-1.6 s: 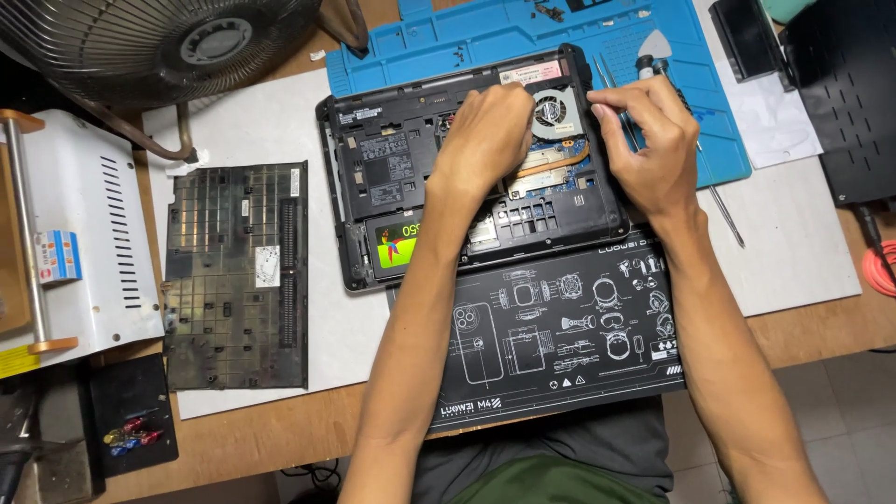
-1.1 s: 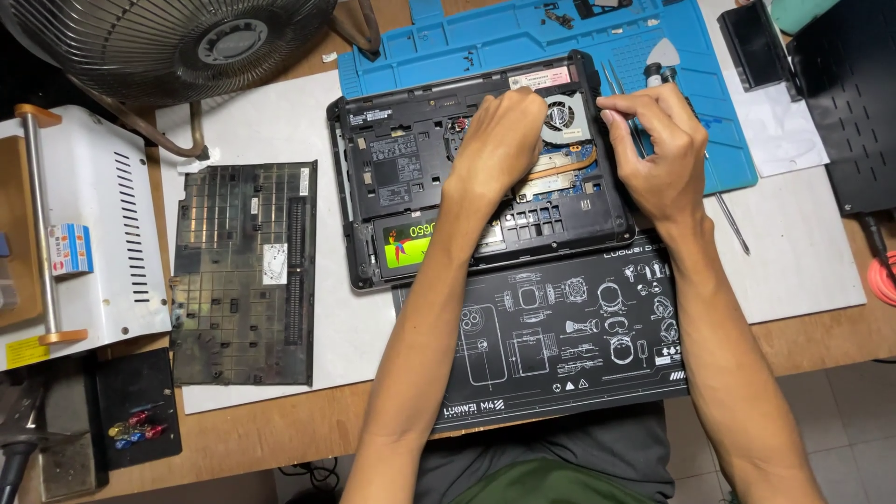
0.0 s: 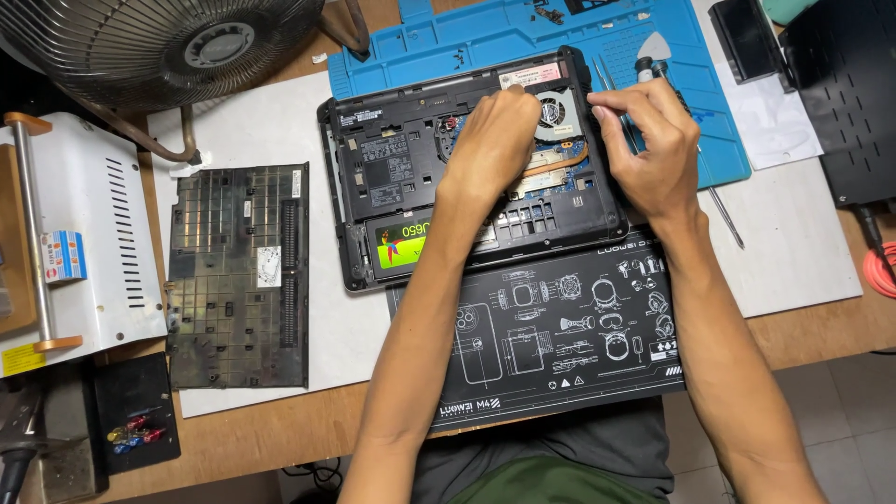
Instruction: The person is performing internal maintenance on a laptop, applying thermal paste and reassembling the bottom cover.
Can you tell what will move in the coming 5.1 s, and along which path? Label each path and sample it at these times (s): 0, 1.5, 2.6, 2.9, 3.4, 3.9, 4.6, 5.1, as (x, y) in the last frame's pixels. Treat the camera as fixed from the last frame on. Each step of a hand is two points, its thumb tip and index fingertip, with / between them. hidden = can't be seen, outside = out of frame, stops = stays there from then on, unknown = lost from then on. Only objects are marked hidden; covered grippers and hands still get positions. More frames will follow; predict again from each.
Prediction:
left hand: (494, 130)/(512, 148) (504, 124)/(510, 138) (430, 90)/(446, 82) (398, 82)/(416, 75) (429, 81)/(447, 75) (404, 79)/(416, 65) (481, 268)/(464, 233) (482, 267)/(461, 234)
right hand: (602, 106)/(594, 97) (601, 105)/(594, 96) (589, 113)/(582, 102) (559, 139)/(544, 126) (549, 158)/(521, 128) (549, 165)/(521, 134) (476, 228)/(470, 220) (443, 174)/(448, 128)

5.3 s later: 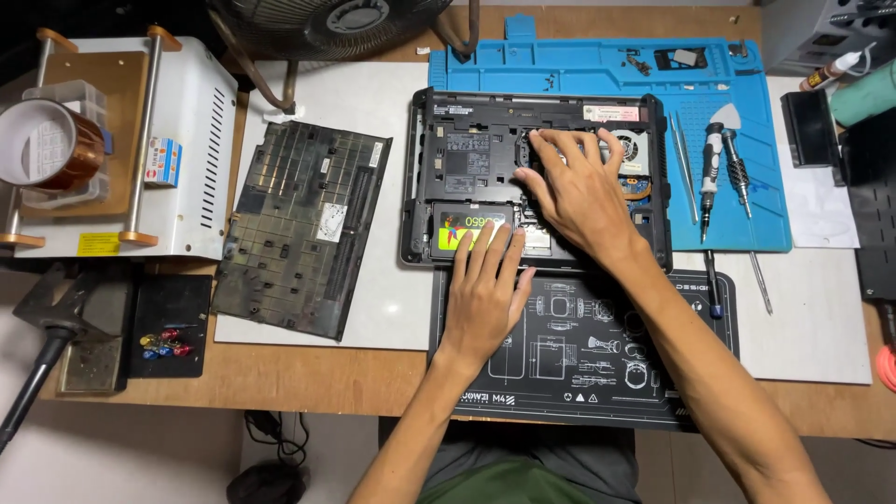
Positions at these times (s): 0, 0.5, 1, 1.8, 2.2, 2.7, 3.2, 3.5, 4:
black laptop bottom cover: (304, 228) (304, 228) (305, 230) (357, 155) (505, 214) (544, 199) (545, 192) stops
left hand: (534, 267)/(523, 232) (448, 284)/(431, 256) (351, 311)/(351, 318) (437, 476)/(396, 298) (496, 288)/(511, 290) (524, 259)/(522, 272) (509, 298)/(526, 286) (478, 269)/(485, 255) (499, 197)/(475, 151)
right hand: (518, 168)/(530, 135) (444, 205)/(432, 183) (362, 277)/(354, 249) (507, 319)/(477, 267) (570, 313)/(526, 288) (585, 281)/(555, 258) (581, 278)/(553, 253) (573, 278)/(550, 250) (582, 276)/(551, 253)

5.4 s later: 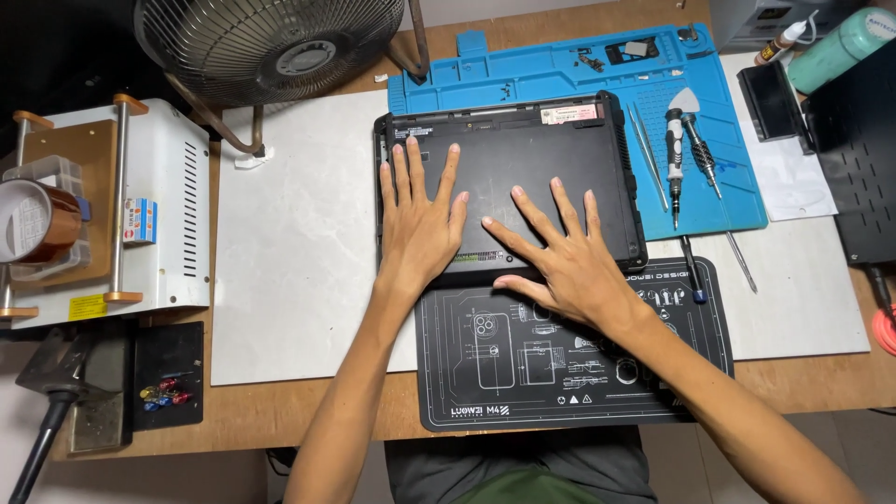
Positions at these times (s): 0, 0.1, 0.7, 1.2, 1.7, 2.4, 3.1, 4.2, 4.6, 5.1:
grey and white screwdriver: (675, 161) (675, 161) (675, 161) (675, 161) (675, 161) (675, 161) (675, 161) (688, 106) (605, 43) (565, 52)
left hand: (466, 195)/(455, 148) (480, 185)/(470, 138) (545, 145)/(505, 98) (566, 136)/(512, 89) (569, 134)/(522, 90) (533, 115)/(495, 97) (474, 104)/(438, 96) (506, 216)/(494, 164) (505, 183)/(498, 143) (485, 112)/(479, 122)
right hand: (495, 287)/(486, 223) (489, 287)/(481, 216) (497, 287)/(497, 213) (560, 277)/(610, 204) (557, 271)/(611, 194) (488, 281)/(518, 212) (418, 285)/(439, 223) (689, 133)/(699, 109) (588, 53)/(607, 33) (550, 60)/(565, 44)

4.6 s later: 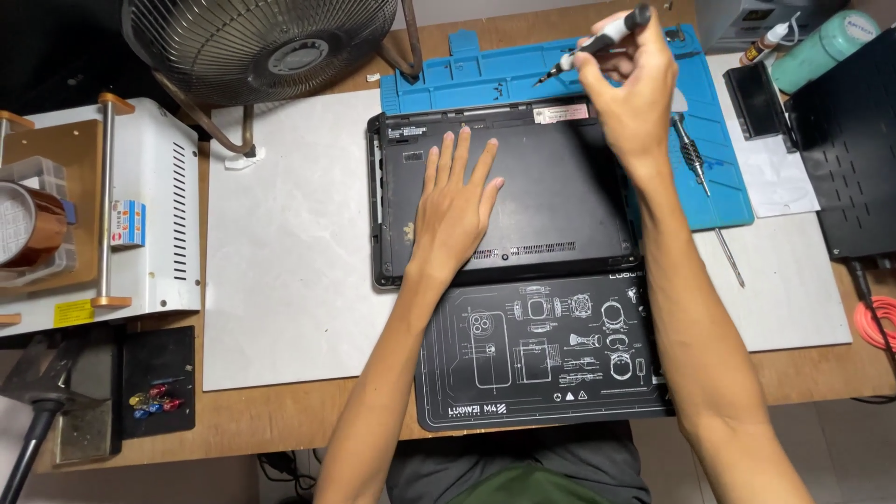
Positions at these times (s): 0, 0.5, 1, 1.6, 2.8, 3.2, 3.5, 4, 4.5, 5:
grey and white screwdriver: (599, 43) (559, 48) (579, 25) (600, 3) (611, 2) (609, 1) (605, 3) (645, 18) stops
left hand: (501, 183)/(493, 143) (480, 112)/(474, 122) (521, 130)/(510, 103) (517, 100)/(519, 111) (535, 97)/(516, 99) (538, 95)/(523, 97) (539, 84)/(527, 89) (533, 85)/(532, 94) stops
right hand: (582, 54)/(602, 34) (545, 61)/(559, 45) (563, 38)/(576, 21) (580, 22)/outside (594, 14)/outside (599, 11)/outside outside (656, 11)/outside (620, 25)/outside outside

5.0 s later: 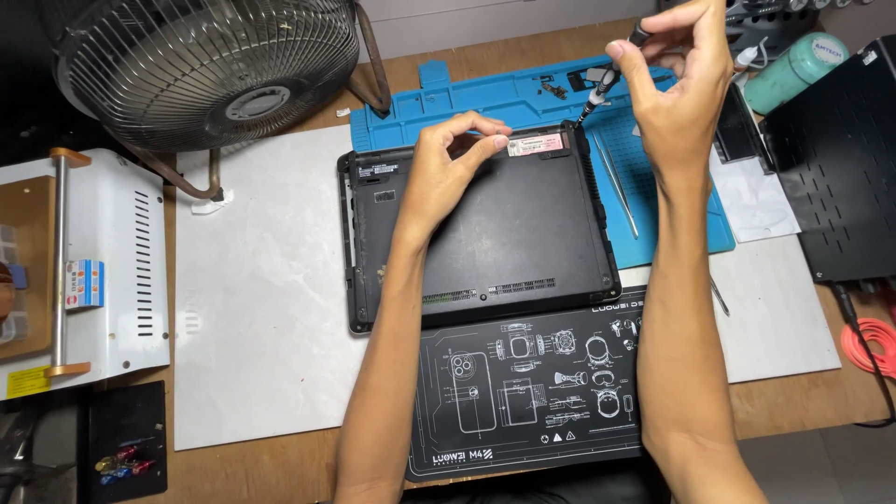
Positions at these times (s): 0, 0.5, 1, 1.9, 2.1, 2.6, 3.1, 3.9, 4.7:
grey and white screwdriver: (613, 71) (609, 63) (608, 60) (610, 53) (595, 43) (577, 42) (568, 42) (377, 61) (293, 109)
left hand: (505, 137)/(503, 144) (504, 138)/(504, 146) (504, 138)/(506, 146) (496, 137)/(503, 146) (492, 132)/(506, 141) (486, 124)/(499, 137) (480, 123)/(496, 133) (353, 129)/(366, 132) (323, 171)/(345, 149)
right hand: (620, 37)/(648, 26) (601, 58)/(638, 22) (602, 59)/(638, 23) (598, 52)/(647, 16) (611, 23)/outside (585, 29)/outside (574, 31)/(647, 1) (392, 46)/outside (297, 106)/(290, 76)

